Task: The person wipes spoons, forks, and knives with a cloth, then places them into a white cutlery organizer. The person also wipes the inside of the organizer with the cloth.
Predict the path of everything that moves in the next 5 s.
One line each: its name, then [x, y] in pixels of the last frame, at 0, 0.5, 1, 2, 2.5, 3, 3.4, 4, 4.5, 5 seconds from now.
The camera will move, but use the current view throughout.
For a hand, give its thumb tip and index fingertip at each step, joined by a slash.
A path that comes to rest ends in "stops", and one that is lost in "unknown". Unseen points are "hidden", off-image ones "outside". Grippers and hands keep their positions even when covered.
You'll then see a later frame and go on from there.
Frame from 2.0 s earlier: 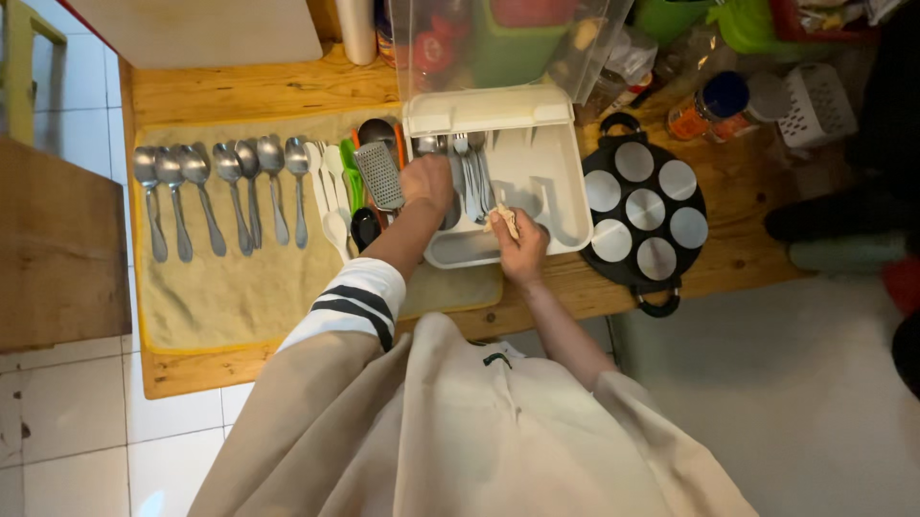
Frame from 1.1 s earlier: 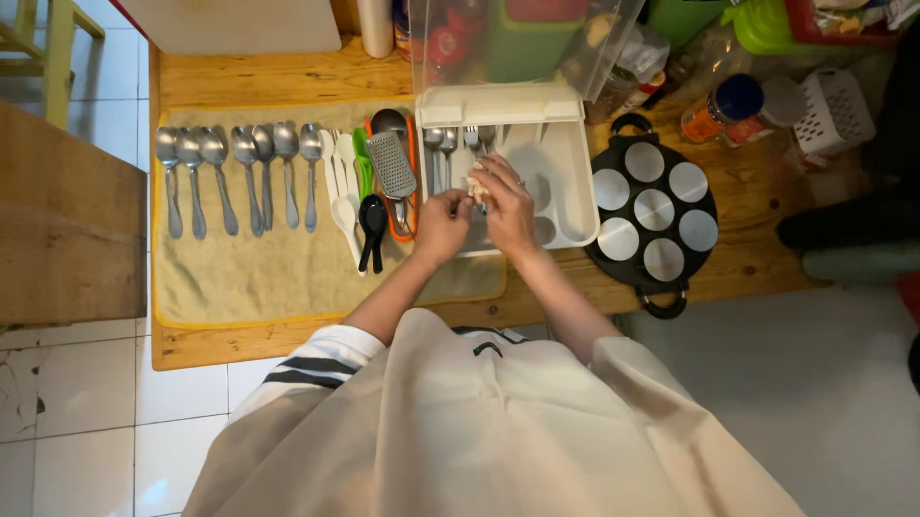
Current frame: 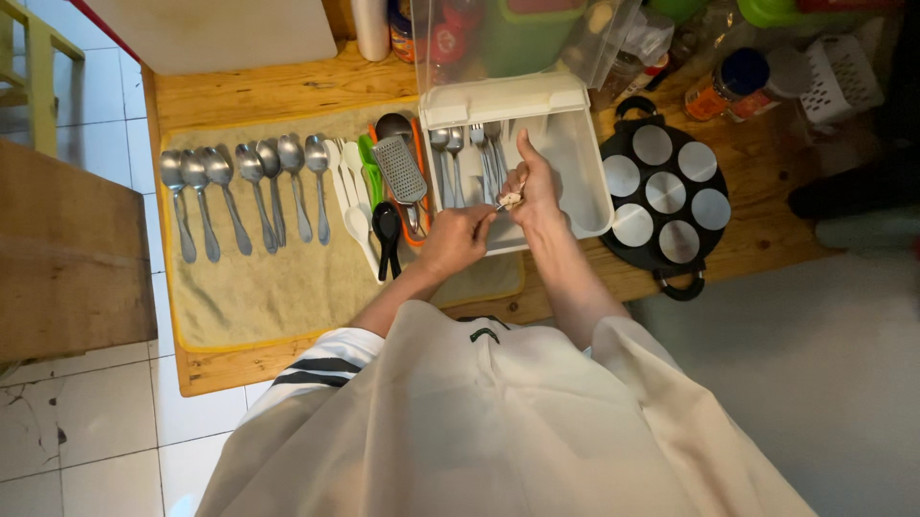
crumpled beige cloth: [512, 194] [521, 172] [481, 153] [487, 166] [481, 182] [475, 193] [492, 211] [541, 196] stops
metal spoon: [499, 207] [488, 167] [486, 138] [493, 155] [471, 162] [452, 156] [376, 131] [300, 184] [311, 185] [310, 186]
left hand: [490, 220]/[499, 217] [478, 186]/[488, 193] [470, 188]/[476, 205] [482, 195]/[486, 191] [460, 137]/[458, 142] [442, 138]/[444, 141] [358, 122]/[368, 122] [297, 171]/[293, 177] [294, 173]/[291, 182] [320, 151]/[316, 162]
right hand: [529, 126]/[527, 176] [546, 124]/[524, 153] [503, 157]/[498, 136] [488, 150]/[491, 138] [469, 185]/[483, 133] [469, 197]/[479, 152] [487, 206]/[497, 166] [537, 184]/[550, 164] [538, 187]/[547, 175] [534, 188]/[541, 178]

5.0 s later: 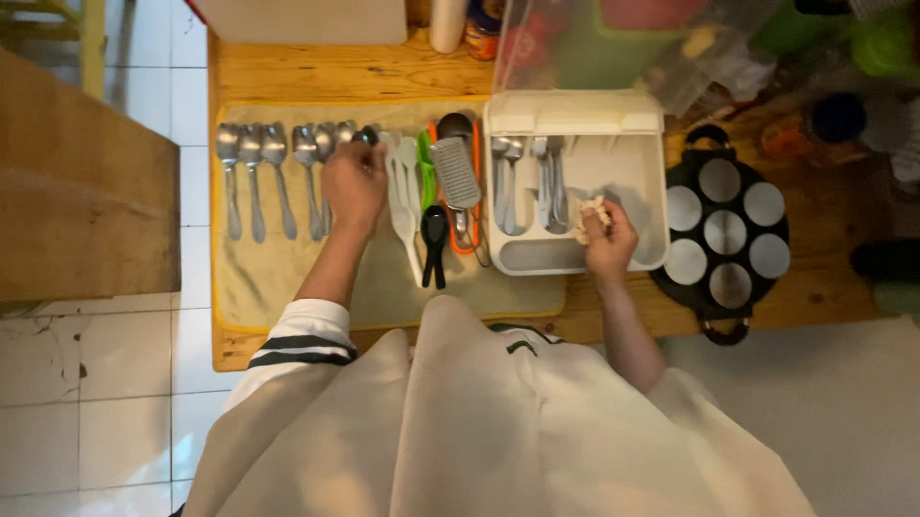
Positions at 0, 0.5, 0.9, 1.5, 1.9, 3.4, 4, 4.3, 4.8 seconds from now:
crumpled beige cloth: [591, 218] [590, 220] [590, 219] [556, 170] [564, 210] [606, 168] [574, 196] [552, 207] [556, 222]
metal spoon: hidden hidden [518, 166] [543, 198] [556, 200] [578, 185] [565, 163] [533, 170] [471, 138]
left hand: [377, 147]/[371, 156] [516, 186]/[515, 187] [526, 195]/[510, 192] [528, 212]/[530, 219] [536, 214]/[539, 222] [534, 202]/[542, 233] [546, 192]/[543, 208] [528, 171]/[530, 173] [476, 134]/[479, 132]
right hand: [588, 210]/[596, 201] [586, 216]/[596, 206] [584, 216]/[595, 207] [559, 163]/[554, 166] [588, 149]/[567, 177] [598, 150]/[598, 152] [546, 193]/[558, 185] [532, 222]/[541, 208] [538, 243]/[547, 220]

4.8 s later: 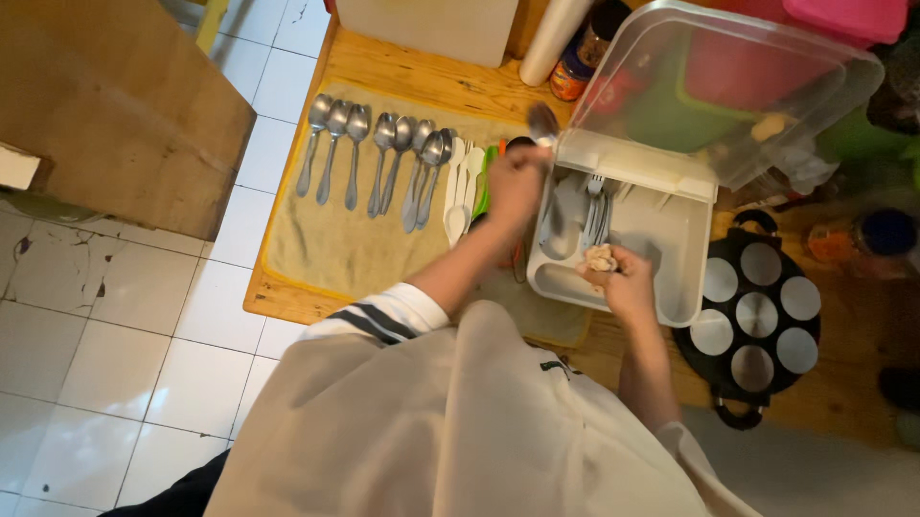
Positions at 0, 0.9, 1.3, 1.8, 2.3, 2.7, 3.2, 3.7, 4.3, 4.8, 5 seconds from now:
crumpled beige cloth: [599, 258] [642, 276] [639, 275] [637, 275] [634, 275] [632, 276] [631, 276] [630, 277] [623, 265] [594, 240] [595, 234]
metal spoon: [546, 158] [396, 167] [407, 163] [408, 173] stops
metal spoon: hidden hidden hidden hidden hidden hidden hidden hidden [572, 217] [584, 246] [583, 244]
left hand: [550, 157]/[553, 157] [397, 160]/[394, 167] [404, 157]/[401, 163] [403, 155]/[398, 161] [507, 198]/[509, 196] [559, 202]/[555, 203] [566, 216]/[561, 218] [567, 227]/[566, 228] [561, 232]/[557, 233] [579, 251]/[583, 254] [578, 253]/[581, 260]
right hand: [578, 273]/[591, 255] [620, 267]/[639, 260] [619, 267]/[638, 261] [618, 270]/[638, 264] [618, 271]/[636, 263] [617, 272]/[635, 262] [616, 271]/[635, 263] [617, 272]/[636, 262] [640, 257]/[632, 247] [590, 228]/[595, 225] [598, 222]/[597, 223]

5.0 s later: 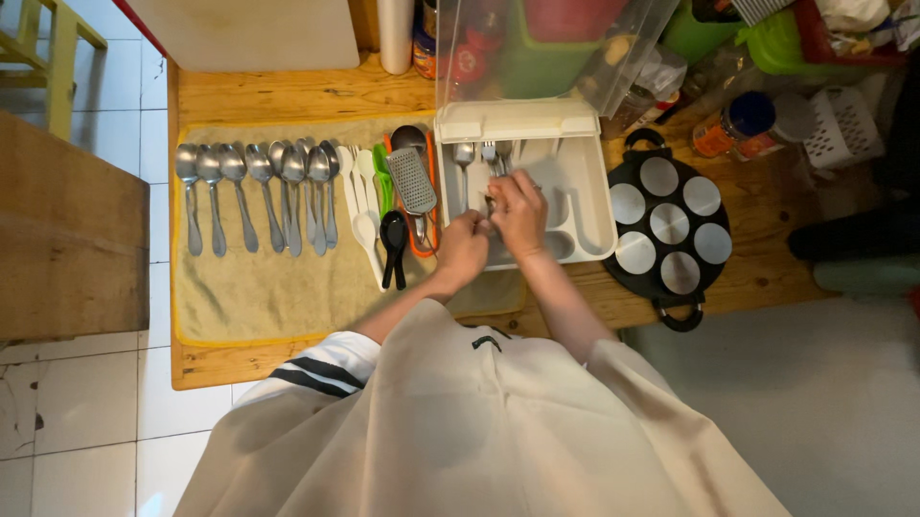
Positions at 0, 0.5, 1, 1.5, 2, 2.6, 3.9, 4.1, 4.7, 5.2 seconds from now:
crumpled beige cloth: [493, 198] [515, 195] [508, 193] [531, 190] [499, 202] [526, 181] [509, 229] [508, 237] [498, 222] [536, 226]
metal spoon: [486, 211] [491, 192] [490, 186] [505, 200] [493, 209] [489, 179] [506, 189] [504, 191] [455, 163] [347, 160]
left hand: [483, 222]/[490, 226] [481, 210]/[492, 217] [482, 207]/[489, 213] [494, 229]/[495, 231] [489, 234]/[486, 223] [479, 202]/[478, 204] [492, 188]/[495, 185] [499, 191]/[503, 190] [453, 164]/[460, 167] [357, 165]/[361, 166]
right hand: [491, 186]/[491, 187] [522, 171]/[514, 184] [516, 199]/[508, 182] [522, 180]/[532, 174] [516, 210]/[491, 199] [526, 180]/[524, 177] [497, 226]/[504, 221] [500, 229]/[503, 226] [484, 222]/[490, 215] [525, 219]/[534, 215]

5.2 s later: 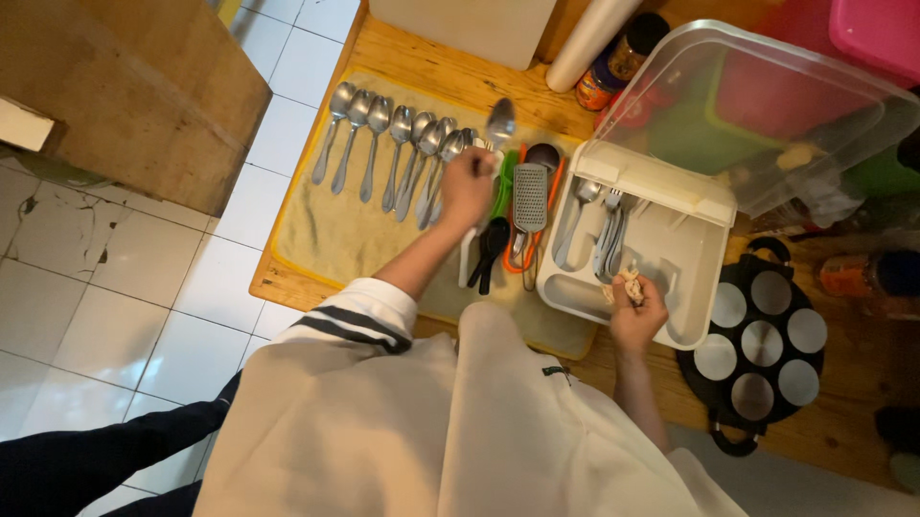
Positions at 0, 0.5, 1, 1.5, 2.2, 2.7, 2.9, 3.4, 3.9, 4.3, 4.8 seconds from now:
crumpled beige cloth: [627, 286] [624, 286] [623, 283] [623, 285] [622, 285] [619, 290] [620, 290] [625, 228] [640, 270] [685, 251] [653, 239]
metal spoon: [489, 155] [392, 156] [399, 156] stops
metal spoon: [576, 220] [576, 220] [576, 220] [576, 220] [576, 220] [586, 224] [589, 226] [609, 255] [626, 267] [652, 264] [642, 242]
left hand: [493, 162]/[495, 164] [391, 153]/[392, 156] [394, 154]/[393, 155] [400, 154]/[395, 156] [566, 238]/[565, 239] [585, 218]/[584, 227] [589, 237]/[577, 232] [590, 270]/[595, 264] [613, 272]/[604, 273] [630, 273]/[619, 277] [606, 255]/[608, 276]
right hand: [618, 275]/[629, 274] [614, 278]/[628, 276] [612, 276]/[624, 275] [611, 279]/[623, 275] [612, 281]/[626, 275] [604, 280]/[622, 279] [633, 281]/[629, 277] [619, 219]/[621, 222] [673, 216]/[646, 254] [741, 219]/[684, 249] [668, 243]/[673, 248]

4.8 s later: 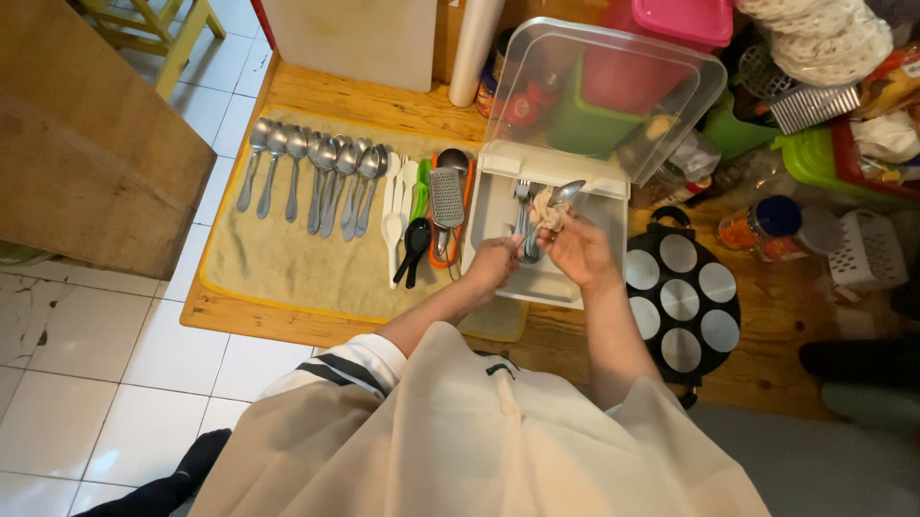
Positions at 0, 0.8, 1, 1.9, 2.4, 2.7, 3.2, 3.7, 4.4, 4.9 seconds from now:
crumpled beige cloth: [548, 211] [524, 230] [539, 234] [561, 261] [564, 265] [563, 269] [560, 270] [552, 269] [549, 270] [539, 242]
metal spoon: [542, 217] [536, 210] [540, 209] [341, 140] [293, 178] [301, 177] [305, 186] stops
metal fork: hidden hidden hidden hidden hidden hidden hidden hidden [526, 211] [519, 248]
left hand: [518, 237]/[522, 255] [511, 240]/[519, 265] [514, 217]/[514, 232] [350, 130]/[357, 140] [299, 168]/[298, 176] [307, 170]/[293, 175] [466, 205]/[462, 208] [524, 223]/[512, 221] [533, 214]/[529, 227] [523, 251]/[531, 254]
right hand: [562, 213]/[565, 216] [519, 221]/[524, 228] [525, 229]/[534, 228] [549, 259]/[558, 253] [553, 260]/[568, 255] [552, 265]/[567, 259] [549, 268]/[564, 258] [563, 262]/[563, 257] [558, 261]/[557, 255] [535, 239]/[537, 227]

